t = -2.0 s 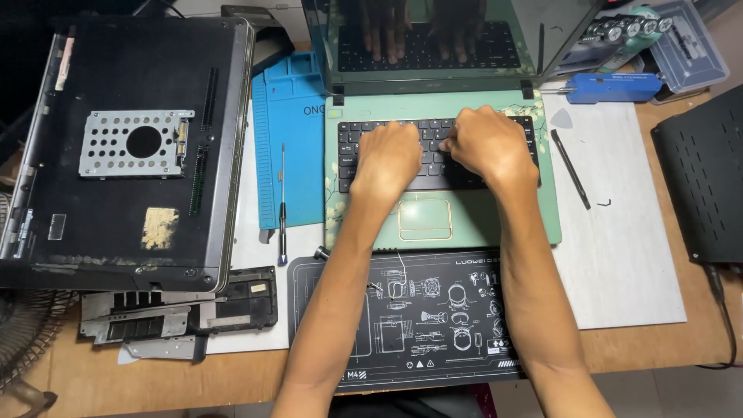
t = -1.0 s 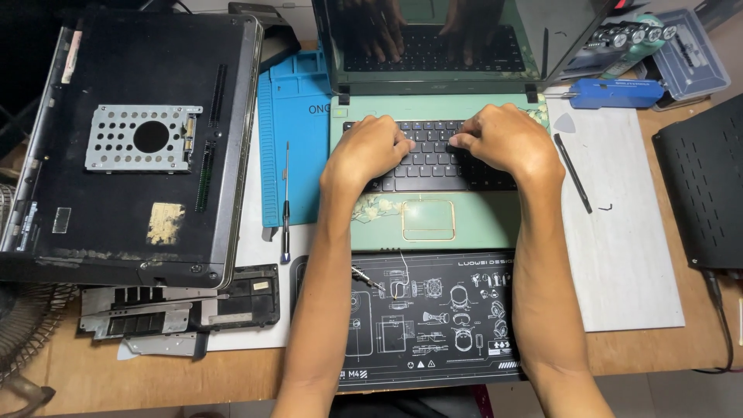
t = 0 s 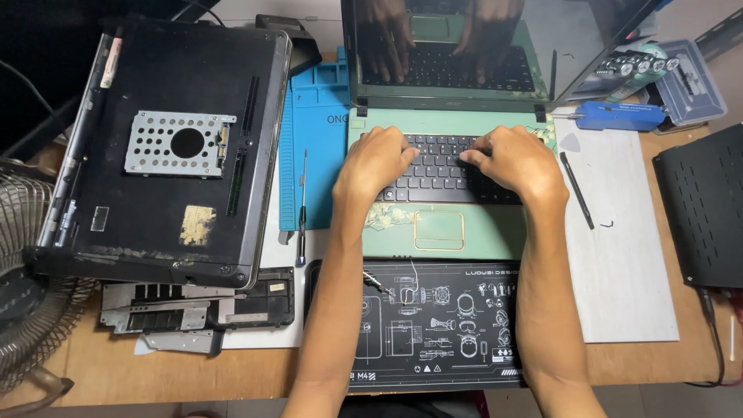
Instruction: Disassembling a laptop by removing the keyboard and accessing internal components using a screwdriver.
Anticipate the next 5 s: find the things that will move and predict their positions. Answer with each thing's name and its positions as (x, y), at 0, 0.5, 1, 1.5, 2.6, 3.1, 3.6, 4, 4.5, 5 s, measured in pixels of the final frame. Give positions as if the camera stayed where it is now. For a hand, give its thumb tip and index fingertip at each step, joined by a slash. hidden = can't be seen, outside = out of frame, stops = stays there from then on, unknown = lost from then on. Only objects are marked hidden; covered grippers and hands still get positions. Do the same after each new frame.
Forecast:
green Acer laptop: (448, 139) (448, 139) (448, 139) (448, 139) (451, 139) (451, 139) (449, 137) (445, 142) (445, 142) (448, 161)
left hand: (409, 155)/(406, 163) (373, 128)/(378, 119) (364, 151)/(337, 120) (361, 152)/(345, 145) (368, 149)/(343, 146) (369, 148)/(345, 142) (367, 148)/(342, 143) (367, 147)/(340, 143) (368, 146)/(339, 144) (352, 139)/(350, 137)
right hand: (468, 156)/(471, 156) (482, 148)/(472, 129) (476, 156)/(473, 154) (469, 158)/(470, 157) (506, 77)/(506, 56) (524, 57)/(559, 2) (468, 7)/outside (447, 20)/outside (461, 40)/(505, 5) (470, 111)/(499, 82)

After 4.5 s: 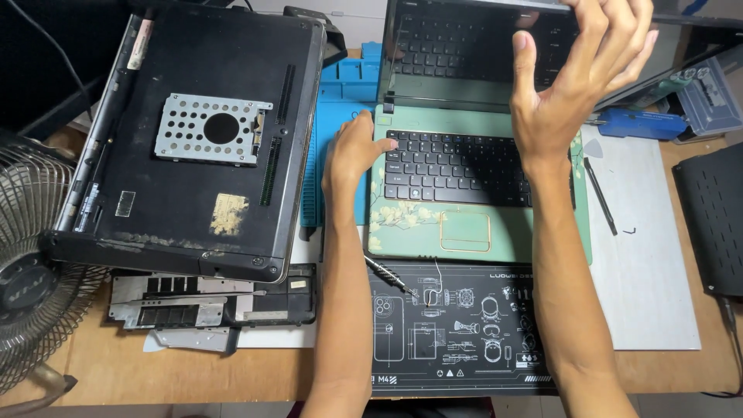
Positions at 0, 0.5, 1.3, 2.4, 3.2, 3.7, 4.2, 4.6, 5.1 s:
green Acer laptop: (476, 142) (478, 161) (492, 181) (484, 185) stops
left hand: (394, 143)/(366, 140) (379, 136)/(376, 134) (385, 121)/(372, 115) (379, 134)/(367, 115) (383, 135)/(369, 115) (385, 136)/(371, 110) stops
right hand: (525, 31)/outside (526, 105)/(558, 76) (494, 241)/(492, 237) (478, 260)/(481, 251) (481, 257)/(480, 241) stops

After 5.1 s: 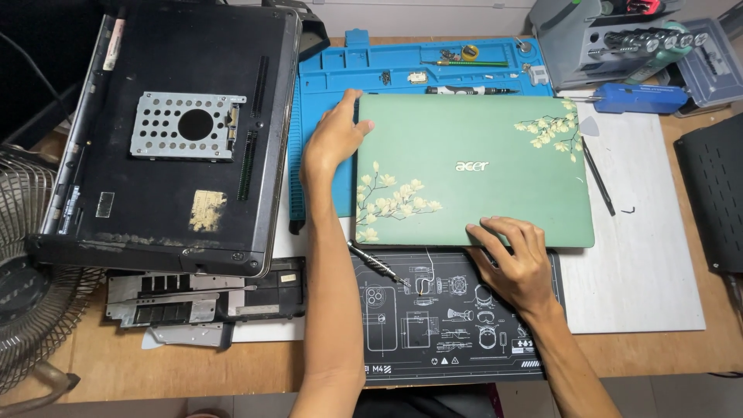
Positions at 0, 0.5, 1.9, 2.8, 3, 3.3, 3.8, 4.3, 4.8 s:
green Acer laptop: (472, 171) (472, 170) (524, 91) (521, 102) (534, 85) (510, 99) (461, 141) (460, 164) (460, 165)
left hand: (368, 126)/(357, 97) (365, 125)/(358, 96) (397, 113)/(386, 84) (390, 97)/(372, 78) (406, 82)/(385, 55) (407, 65)/(394, 55) (375, 88)/(361, 109) (372, 105)/(355, 129) (374, 114)/(359, 128)
right hand: (472, 240)/(471, 229) (472, 237)/(470, 228) (579, 116)/(659, 107) (593, 134)/(631, 114) (620, 145)/(662, 117) (620, 131)/(608, 151) (574, 130)/(569, 140) (571, 134)/(570, 174) (563, 138)/(569, 177)

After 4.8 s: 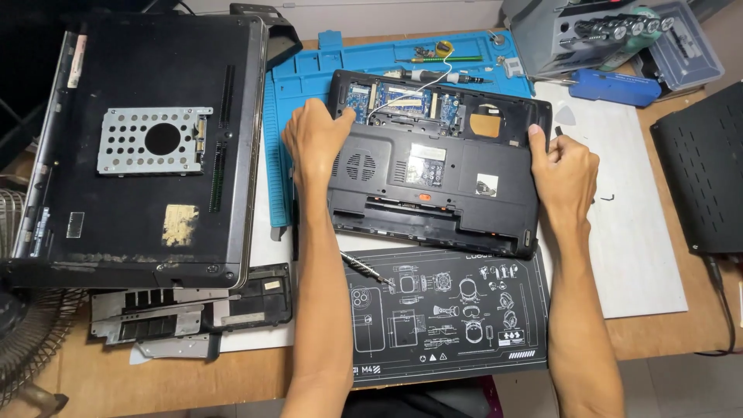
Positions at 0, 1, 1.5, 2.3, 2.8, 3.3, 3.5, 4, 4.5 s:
thin white wire: (416, 89) (416, 89) (416, 89) (401, 93) (404, 101) stops
left hand: (346, 115)/(333, 130) (349, 117)/(337, 125) (351, 116)/(341, 126) (355, 112)/(330, 114) (370, 102)/(369, 92) (371, 117)/(380, 113) stops
right hand: (536, 129)/(545, 167) (530, 137)/(545, 167) (498, 137)/(522, 151) (403, 108)/(399, 96) (408, 113)/(406, 104) (404, 114)/(407, 114) stops

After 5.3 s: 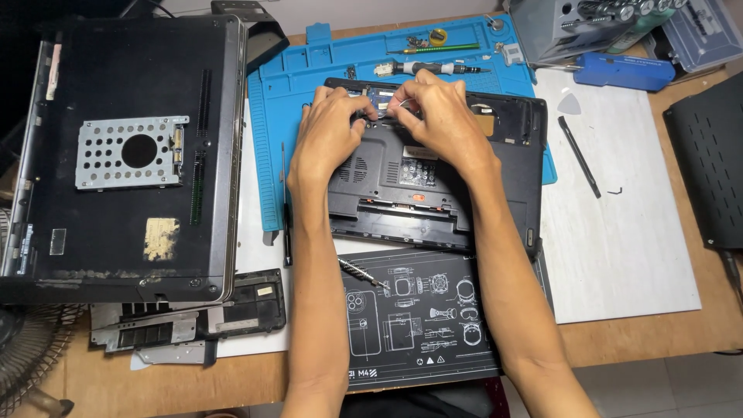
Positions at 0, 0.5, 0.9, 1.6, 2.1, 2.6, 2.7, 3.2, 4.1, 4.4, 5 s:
thin white wire: (384, 115) (385, 113) (397, 114) (411, 116) (407, 112) (410, 113) (411, 114) (413, 113) (433, 122) (443, 115) (432, 110)
left hand: (360, 123)/(374, 120) (360, 125)/(376, 122) (363, 126)/(382, 119) (376, 128)/(400, 122) (377, 129)/(399, 122) (372, 131)/(402, 122) (371, 131)/(403, 122) (370, 130)/(402, 122) (390, 135)/(425, 124) stops
right hand: (394, 107)/(398, 113) (394, 106)/(399, 109) (409, 109)/(409, 118) (416, 113)/(420, 120) (412, 111)/(415, 118) (416, 114)/(416, 120) (416, 114)/(417, 119) (411, 119)/(415, 124) (449, 116)/(441, 121) (453, 115)/(441, 105) (440, 118)/(438, 98)

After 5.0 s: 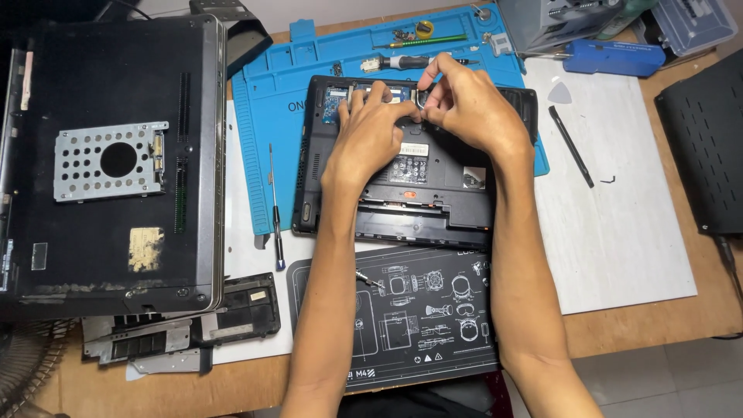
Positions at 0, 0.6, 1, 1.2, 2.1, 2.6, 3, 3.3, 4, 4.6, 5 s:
thin white wire: (420, 104) (421, 111) (420, 110) (422, 112) (415, 113) (411, 115) (408, 117) (408, 117) (412, 116) hidden hidden
left hand: (383, 132)/(417, 119) (377, 134)/(419, 121) (377, 130)/(419, 123) (377, 133)/(418, 121) (372, 132)/(412, 120) (380, 130)/(408, 125) (367, 130)/(404, 121) (369, 130)/(405, 119) (369, 130)/(406, 120) (381, 129)/(410, 122) (382, 130)/(411, 124)
right hand: (427, 113)/(424, 92) (435, 109)/(429, 89) (432, 113)/(428, 94) (437, 113)/(428, 95) (424, 116)/(421, 109) (426, 117)/(413, 103) (428, 110)/(418, 106) (425, 111)/(417, 112) (428, 114)/(419, 114) (428, 118)/(419, 106) (424, 119)/(419, 106)

